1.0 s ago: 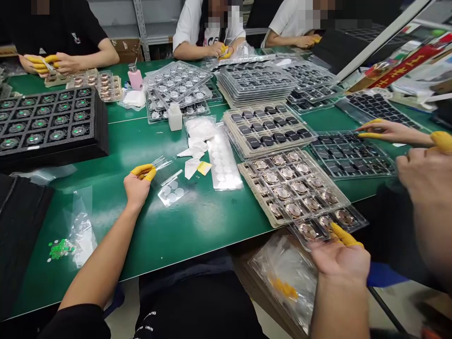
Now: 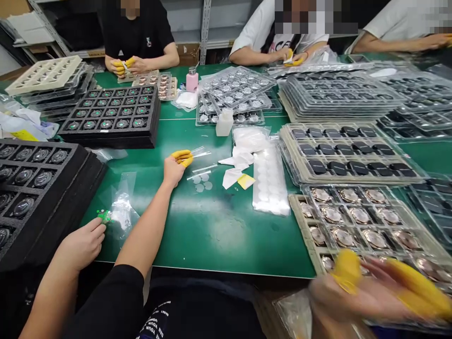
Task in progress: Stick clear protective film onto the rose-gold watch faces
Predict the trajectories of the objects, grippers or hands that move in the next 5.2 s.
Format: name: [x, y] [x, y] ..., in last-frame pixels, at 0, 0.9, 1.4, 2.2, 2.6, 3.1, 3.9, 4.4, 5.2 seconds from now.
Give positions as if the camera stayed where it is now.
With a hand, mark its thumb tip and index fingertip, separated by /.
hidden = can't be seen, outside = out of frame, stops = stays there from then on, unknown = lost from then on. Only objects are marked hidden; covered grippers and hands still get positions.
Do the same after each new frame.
clear tray of rose-gold watches: [155, 85] [155, 85] [152, 85] [160, 64] [165, 46] [223, 159] [176, 189] [172, 183] [180, 172]
clear sheet of protective film circles: [201, 169] [189, 171] [190, 161] [190, 166] [188, 168] [157, 137] [171, 119] [198, 206] [210, 200]
left hand: [195, 160]/[189, 154] [182, 151]/[181, 149] [181, 148]/[180, 149] [182, 151]/[184, 149] [181, 152]/[181, 150] [140, 138]/[143, 133] [135, 123]/[145, 121] [186, 189]/[187, 192] [207, 176]/[206, 181]
right hand: [331, 242]/[350, 242] [177, 111]/[176, 109] [165, 98]/[167, 100] [167, 57]/[173, 62] [189, 49]/[189, 42] [289, 182]/[299, 174] [143, 246]/[151, 234] [231, 186]/[231, 180] [218, 186]/[217, 180]

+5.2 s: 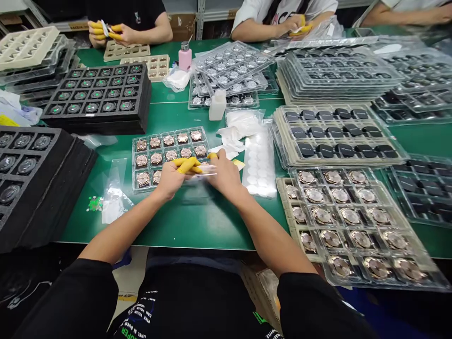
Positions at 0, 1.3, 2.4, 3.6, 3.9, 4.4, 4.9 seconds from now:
clear sheet of protective film circles: [200, 184] [209, 198] [204, 203] [205, 205] [205, 205] [208, 204] [208, 202]
small white wiping cloth: hidden hidden [224, 94] [211, 176] hidden hidden hidden
left hand: [196, 159]/[196, 165] [208, 188]/[205, 172] [207, 187]/[207, 172] [207, 186]/[205, 170] [207, 186]/[205, 170] [209, 190]/[214, 179] [209, 189]/[206, 172]
right hand: [209, 171]/[209, 165] [222, 150]/[226, 148] [222, 97]/[224, 92] [209, 174]/[206, 174] [204, 173]/[202, 175] [214, 176]/[212, 164] [221, 176]/[216, 172]

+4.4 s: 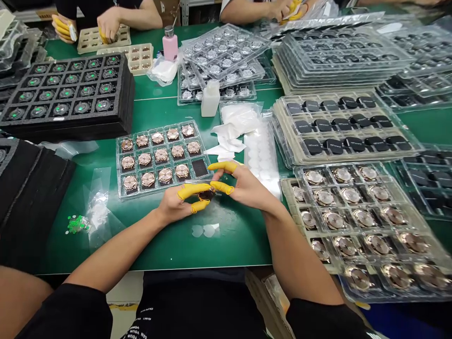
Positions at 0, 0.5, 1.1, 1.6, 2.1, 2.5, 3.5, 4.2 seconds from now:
clear sheet of protective film circles: [206, 219] [205, 216] [203, 216] [201, 220] [197, 222] [197, 222] [193, 222] [191, 223]
rose-gold watch: [207, 193] [201, 187] stops
left hand: [206, 201]/[210, 189] [205, 200]/[201, 179] [207, 196]/[200, 176] [206, 200]/[203, 178] stops
right hand: [211, 185]/[207, 171] [219, 183]/[213, 179] [222, 177]/[225, 177] [202, 190]/[207, 187] [202, 190]/[206, 188] [202, 190]/[206, 188] [193, 192]/[199, 187] [199, 191]/[203, 188]

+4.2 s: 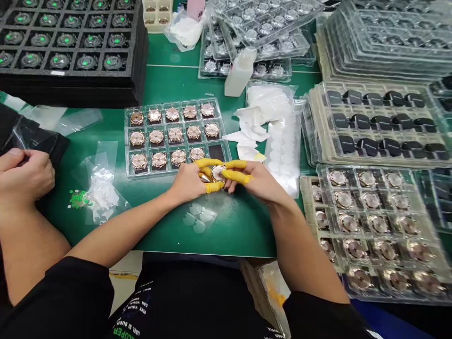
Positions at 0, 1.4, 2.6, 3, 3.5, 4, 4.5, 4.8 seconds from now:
clear sheet of protective film circles: [201, 210] [211, 208] [210, 208] [211, 208] [218, 209] [229, 208] [226, 209] [222, 202]
rose-gold watch: [218, 173] [220, 153] stops
rose-gold watch: [197, 154] [220, 170] [214, 172] [215, 170] [221, 181] [224, 185] [226, 190] [215, 170]
small white wiping cloth: [246, 153] [246, 153] hidden hidden hidden hidden hidden [252, 160]
left hand: [222, 186]/[221, 164] [196, 172]/[190, 155] [222, 186]/[219, 164] [222, 184]/[217, 163] [224, 191]/[227, 174] [225, 190]/[234, 179] [226, 197]/[233, 183] [222, 184]/[218, 163]
right hand: [220, 177]/[220, 175] [218, 179]/[220, 157] [222, 171]/[217, 172] [222, 168]/[217, 168] [232, 171]/[226, 159] [232, 172]/[227, 166] [233, 167]/[229, 172] [248, 156]/[248, 156]

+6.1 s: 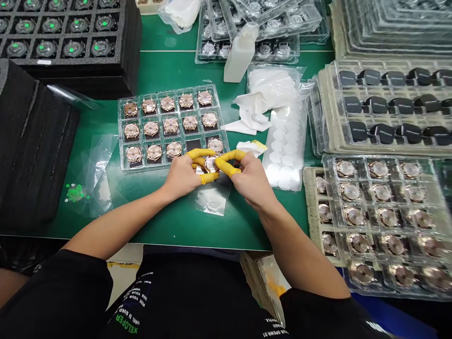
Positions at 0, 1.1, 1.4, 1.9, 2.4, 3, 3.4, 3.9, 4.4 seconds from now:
small yellow pad: [259, 146] [259, 146] [259, 146] [259, 146] [260, 146] [255, 147] [225, 165] [233, 157] [257, 151]
right hand: [215, 163]/[216, 162] [243, 137]/[237, 152] [209, 166]/[216, 161] [214, 160]/[219, 165] [257, 150]/[262, 140] [252, 148]/[250, 142] [232, 162]/[218, 167] [231, 159]/[230, 157] [244, 156]/[249, 153]

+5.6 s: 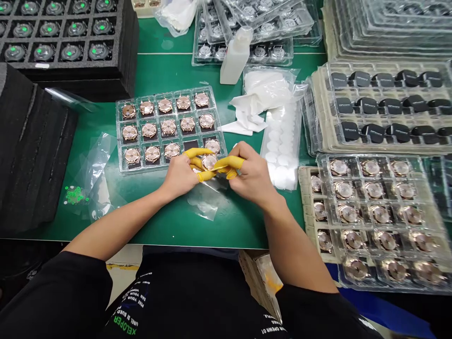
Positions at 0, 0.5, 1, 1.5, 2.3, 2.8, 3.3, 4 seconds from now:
rose-gold watch: [209, 162] [215, 168] [191, 149] stops
rose-gold watch: [172, 152] [172, 152] [172, 152] [171, 152] [212, 168] [210, 165] stops
small yellow pad: [222, 169] [241, 144] [241, 144] [241, 144] [244, 142] [260, 125] stops
left hand: [214, 175]/[212, 153] [218, 179]/[218, 155] [221, 189]/[222, 183] [216, 184]/[222, 184] [216, 183]/[215, 160] [216, 180]/[213, 158] stops
right hand: [225, 165]/[218, 169] [215, 163]/[216, 148] [186, 140]/[184, 140] [173, 151]/[172, 146] [236, 145]/[246, 139] [254, 132]/[266, 126] [214, 162]/[209, 159] [215, 159]/[210, 160]

